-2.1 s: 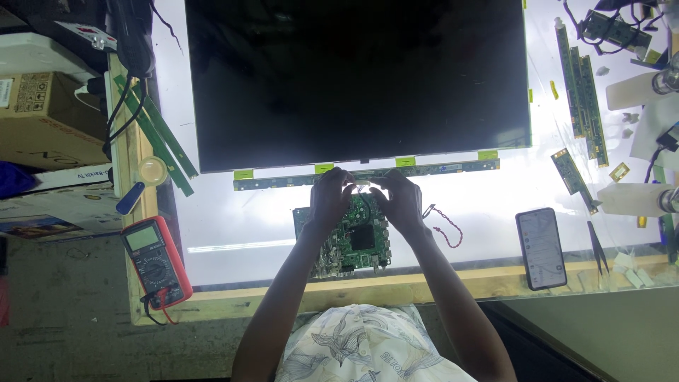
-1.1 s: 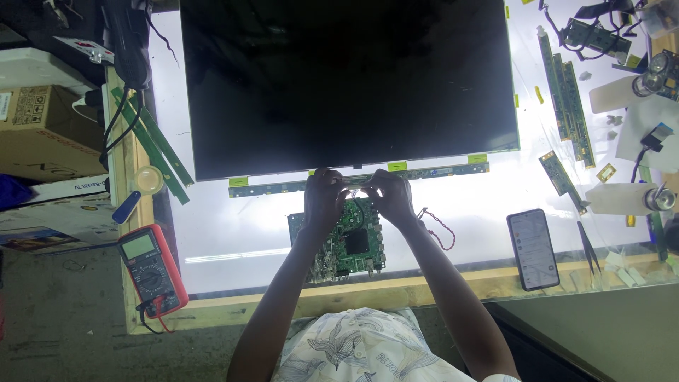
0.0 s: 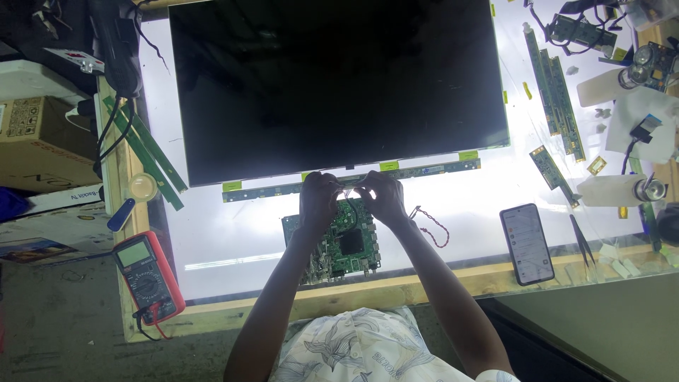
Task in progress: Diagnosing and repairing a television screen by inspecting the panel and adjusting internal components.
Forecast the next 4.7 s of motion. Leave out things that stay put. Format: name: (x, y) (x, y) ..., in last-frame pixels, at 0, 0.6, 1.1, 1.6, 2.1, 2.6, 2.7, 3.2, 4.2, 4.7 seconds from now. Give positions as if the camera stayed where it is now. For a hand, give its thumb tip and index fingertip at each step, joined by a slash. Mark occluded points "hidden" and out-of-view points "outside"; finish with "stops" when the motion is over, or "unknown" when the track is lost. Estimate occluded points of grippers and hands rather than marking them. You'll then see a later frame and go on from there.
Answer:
short display cable with white connector: (347, 193) (355, 193) (365, 196) (374, 196) hidden hidden hidden hidden hidden hidden
left hand: (342, 189)/(340, 190) (344, 191)/(344, 191) (351, 193)/(355, 192) (363, 223)/(365, 204) outside outside outside outside (161, 321)/(167, 318) (73, 190)/(96, 187)
right hand: (358, 187)/(355, 188) (366, 186)/(366, 186) (380, 190)/(377, 188) (381, 189)/(381, 191) (369, 177)/(370, 185) outside outside outside (209, 294)/(220, 308) unknown

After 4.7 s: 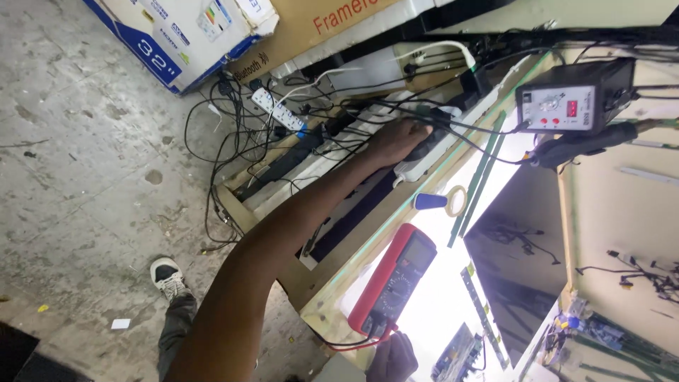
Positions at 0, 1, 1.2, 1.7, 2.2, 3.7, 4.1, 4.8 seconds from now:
black power cord with yellow connector: (435, 124) (297, 120) (256, 150) (215, 187) (222, 169) (409, 118) (413, 131) (182, 263)
left hand: (425, 123)/(424, 138) (293, 128)/(284, 127) (255, 155)/(244, 158) (212, 192)/(213, 188) (224, 173)/(222, 185) (419, 113)/(416, 126) (426, 136)/(409, 117) (182, 271)/(176, 279)

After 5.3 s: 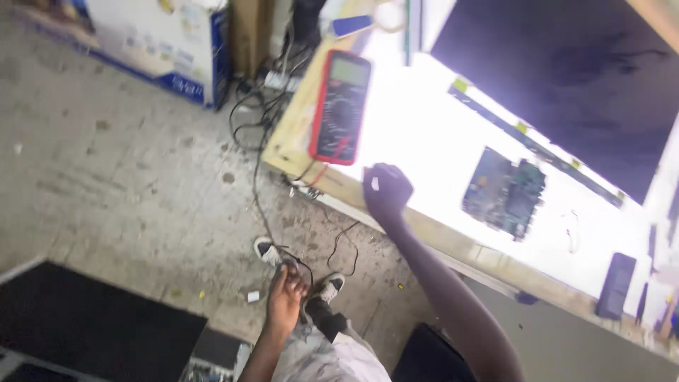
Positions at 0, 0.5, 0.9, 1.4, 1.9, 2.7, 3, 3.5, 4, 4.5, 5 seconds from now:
black power cord with yellow connector: (282, 255) (323, 297) (377, 338) (428, 296) (466, 213) (395, 220) (396, 219) (400, 220) (407, 222) (409, 226) (411, 238)
left hand: (285, 270)/(290, 272) (287, 286)/(291, 277) (303, 294)/(278, 286) (555, 312)/(546, 304) (533, 235)/(527, 231) (481, 186)/(473, 186) (483, 187)/(474, 188) (488, 188)/(479, 189) (492, 190)/(482, 194) (487, 191)/(481, 195) (497, 197)/(494, 193)
right hand: (371, 169)/(369, 183) (405, 345)/(401, 341) (447, 374)/(449, 373) outside (563, 313)/(552, 308) (569, 220)/(580, 207) (563, 217)/(576, 206) (565, 217)/(575, 206) (564, 220)/(574, 207) (571, 220)/(579, 207) (564, 220)/(575, 206)

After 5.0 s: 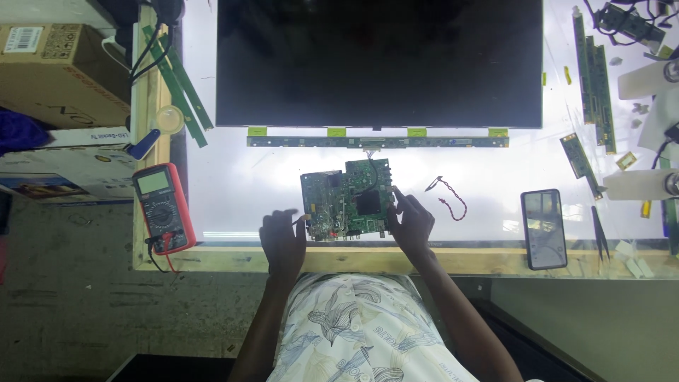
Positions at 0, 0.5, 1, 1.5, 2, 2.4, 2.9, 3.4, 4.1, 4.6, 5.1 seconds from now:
black power cord with yellow connector: (268, 276) (275, 241) stops
left hand: (303, 218)/(300, 215) (334, 245)/(345, 217) (334, 248)/(347, 218) (334, 250)/(342, 222) (329, 263)/(339, 223) stops
right hand: (391, 205)/(394, 188) (402, 199)/(403, 187) (405, 201)/(405, 188) (393, 206)/(395, 188) (390, 204)/(391, 187) (390, 204)/(391, 187) (391, 205)/(391, 188) (392, 205)/(391, 188) (390, 201)/(393, 189) (395, 204)/(395, 187) (396, 202)/(399, 187)

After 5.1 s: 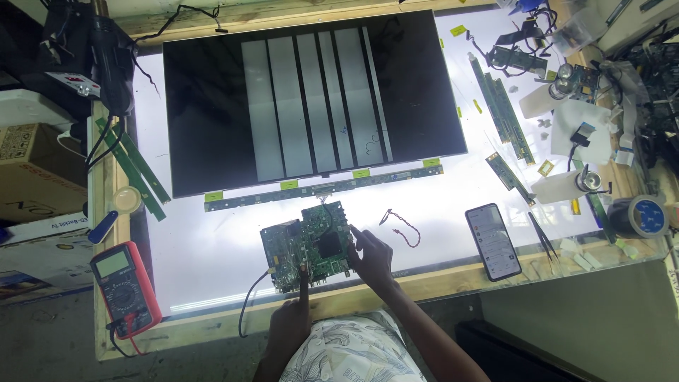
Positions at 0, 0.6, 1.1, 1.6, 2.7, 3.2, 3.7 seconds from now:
green TV mainboard: (308, 247) (307, 247) (309, 248) (309, 247) hidden hidden (349, 205)
right hand: (351, 240)/(350, 226) (352, 239)/(353, 226) (360, 239)/(359, 226) (442, 175)/(446, 166) (452, 164)/(450, 160) (441, 158)/(434, 162) (438, 106)/(432, 123)

